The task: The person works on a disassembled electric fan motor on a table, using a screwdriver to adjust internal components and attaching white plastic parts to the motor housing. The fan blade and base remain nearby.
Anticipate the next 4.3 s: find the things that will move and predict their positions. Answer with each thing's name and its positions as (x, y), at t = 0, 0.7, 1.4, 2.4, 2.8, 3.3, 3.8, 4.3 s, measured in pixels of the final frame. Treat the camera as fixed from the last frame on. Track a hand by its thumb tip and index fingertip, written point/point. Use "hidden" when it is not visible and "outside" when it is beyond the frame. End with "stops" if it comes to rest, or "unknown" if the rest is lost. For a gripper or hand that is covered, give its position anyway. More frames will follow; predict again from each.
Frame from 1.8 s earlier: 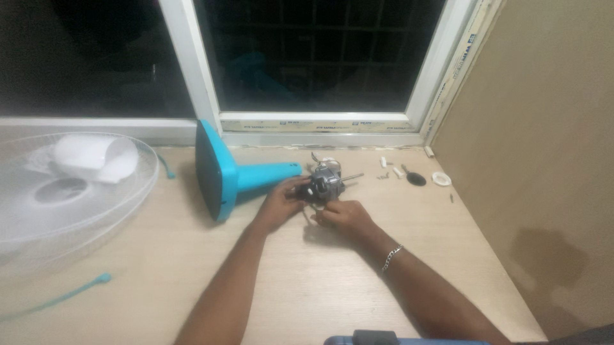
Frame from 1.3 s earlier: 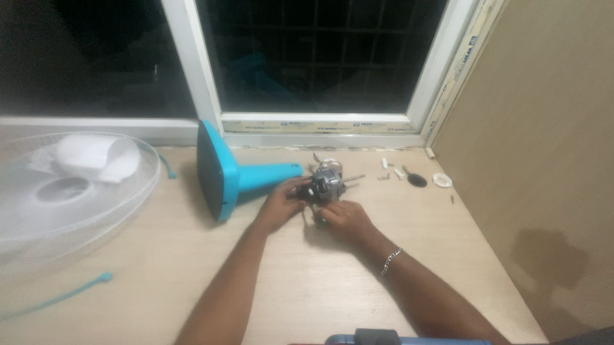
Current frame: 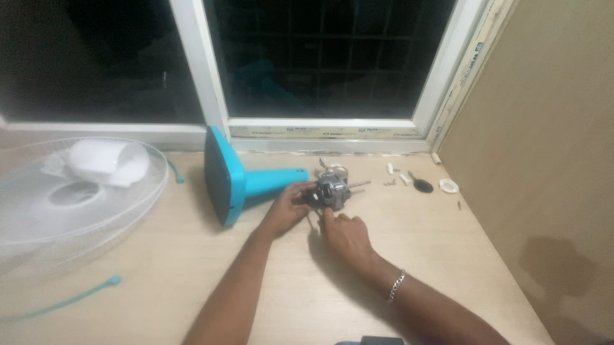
right hand: (316, 232)/(327, 220) (322, 227)/(330, 218) (328, 220)/(330, 220) (325, 220)/(323, 224) (327, 219)/(327, 212) (322, 217)/(326, 209) (324, 218)/(332, 218) (326, 212)/(326, 222)

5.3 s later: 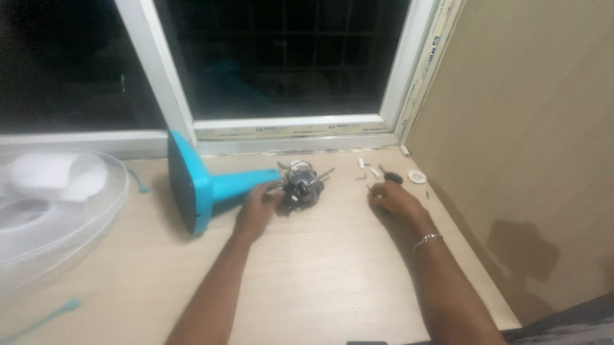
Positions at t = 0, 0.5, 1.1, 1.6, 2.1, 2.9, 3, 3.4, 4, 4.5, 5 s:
green screwdriver: (371, 193) (382, 201) stops
white plastic oscillation knob pin: (375, 173) (378, 171) (376, 170) (323, 178) (322, 197) stops
left hand: (280, 193)/(278, 184) (254, 188)/(272, 188) (301, 210)/(293, 187) (309, 218)/(297, 194) (319, 219)/(303, 195) stops
right hand: (372, 200)/(371, 198) (384, 177)/(385, 173) (376, 174)/(378, 172) (330, 179)/(325, 178) (326, 195)/(326, 197) (331, 199)/(329, 197) (331, 198)/(329, 197) (327, 199)/(324, 197) (328, 191)/(317, 194) (330, 205)/(328, 187) (330, 204)/(328, 194)

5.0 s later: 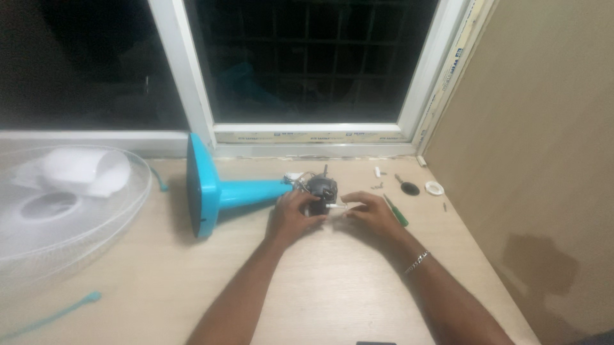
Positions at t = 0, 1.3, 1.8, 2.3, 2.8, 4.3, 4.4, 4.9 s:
right hand: (345, 212)/(342, 201) (338, 211)/(336, 206) (336, 218)/(339, 211) (340, 212)/(338, 204) (339, 211)/(340, 205) (343, 210)/(339, 207) (340, 211)/(338, 212) (339, 211)/(339, 208)

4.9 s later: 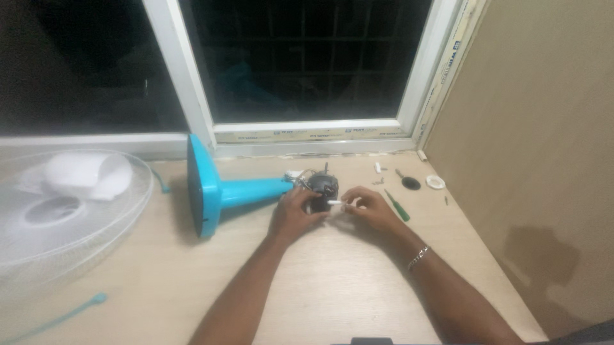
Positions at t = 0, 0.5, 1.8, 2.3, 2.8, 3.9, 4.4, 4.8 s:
white plastic oscillation knob pin: (337, 202) (337, 201) (335, 202) (336, 202) (336, 203) (336, 204) (337, 205) (343, 215)
turquoise fan base: (221, 192) (221, 192) (221, 192) (221, 192) (221, 192) (210, 191) (196, 187) (199, 185)
left hand: (330, 220)/(317, 196) (330, 219)/(318, 195) (304, 199)/(303, 201) (305, 199)/(305, 195) (308, 200)/(303, 200) (272, 201)/(262, 173) (276, 192)/(266, 187) (288, 201)/(283, 184)
right hand: (339, 207)/(339, 204) (340, 209)/(339, 203) (343, 205)/(341, 203) (343, 208)/(342, 202) (343, 207)/(341, 201) (321, 182)/(334, 168) (314, 195)/(320, 174) (320, 202)/(323, 178)

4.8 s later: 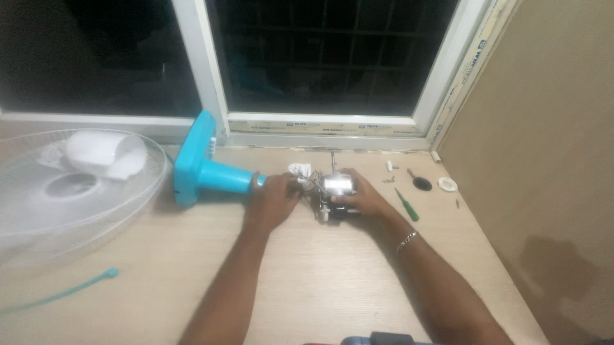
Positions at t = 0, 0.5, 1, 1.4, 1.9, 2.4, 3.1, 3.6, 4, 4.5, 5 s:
electric fan motor: (337, 191) (343, 196) (338, 200) (335, 204) (339, 210) (337, 209) (344, 193) (349, 184) (351, 185) (359, 179) (353, 186)
white plastic oscillation knob pin: (352, 211) (360, 215) (357, 220) (355, 224) (363, 225) (363, 219) (374, 192) (376, 175) (378, 178) hidden hidden
white plastic neck bracket: (300, 171) (306, 173) (298, 184) (297, 188) (301, 190) (298, 194) (305, 187) (307, 184) (310, 189) (324, 183) (313, 202)
left hand: (298, 194)/(293, 177) (311, 197)/(281, 156) (315, 199)/(306, 170) (317, 193)/(306, 178) (324, 190)/(308, 181) (311, 215)/(303, 180) (317, 196)/(296, 169) (323, 189)/(296, 164) (325, 194)/(302, 173) (322, 206)/(306, 168) (304, 209)/(304, 190)
right hand: (330, 197)/(334, 173) (340, 203)/(340, 176) (333, 217)/(334, 183) (332, 221)/(329, 182) (351, 187)/(338, 186) (346, 210)/(336, 189) (344, 205)/(344, 181) (334, 207)/(347, 178) (338, 205)/(356, 173) (354, 191)/(351, 175) (353, 206)/(346, 183)

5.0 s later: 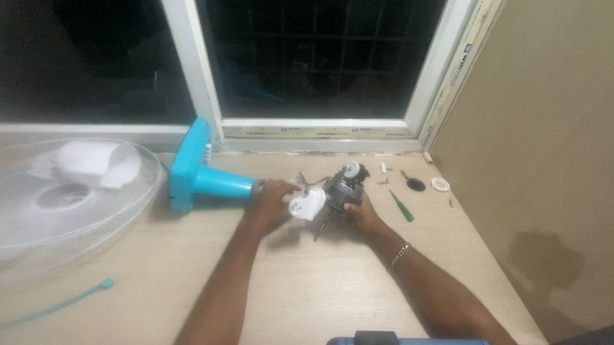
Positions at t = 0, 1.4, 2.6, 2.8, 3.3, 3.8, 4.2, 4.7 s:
electric fan motor: (345, 188) (342, 188) (323, 206) (325, 204) stops
white plastic neck bracket: (307, 204) (302, 205) (299, 191) stops
left hand: (298, 211)/(298, 192) (282, 201)/(289, 185) (283, 206)/(287, 193) (285, 210)/(289, 193) (265, 205)/(285, 175) (259, 240)/(296, 220) (312, 174)/(310, 145) (349, 139)/(332, 99)
right hand: (346, 207)/(340, 185) (334, 207)/(340, 176) (329, 229)/(320, 199) (329, 227)/(323, 197) (351, 201)/(357, 182) (355, 192)/(357, 183) (353, 191)/(355, 183) (351, 193)/(352, 185)

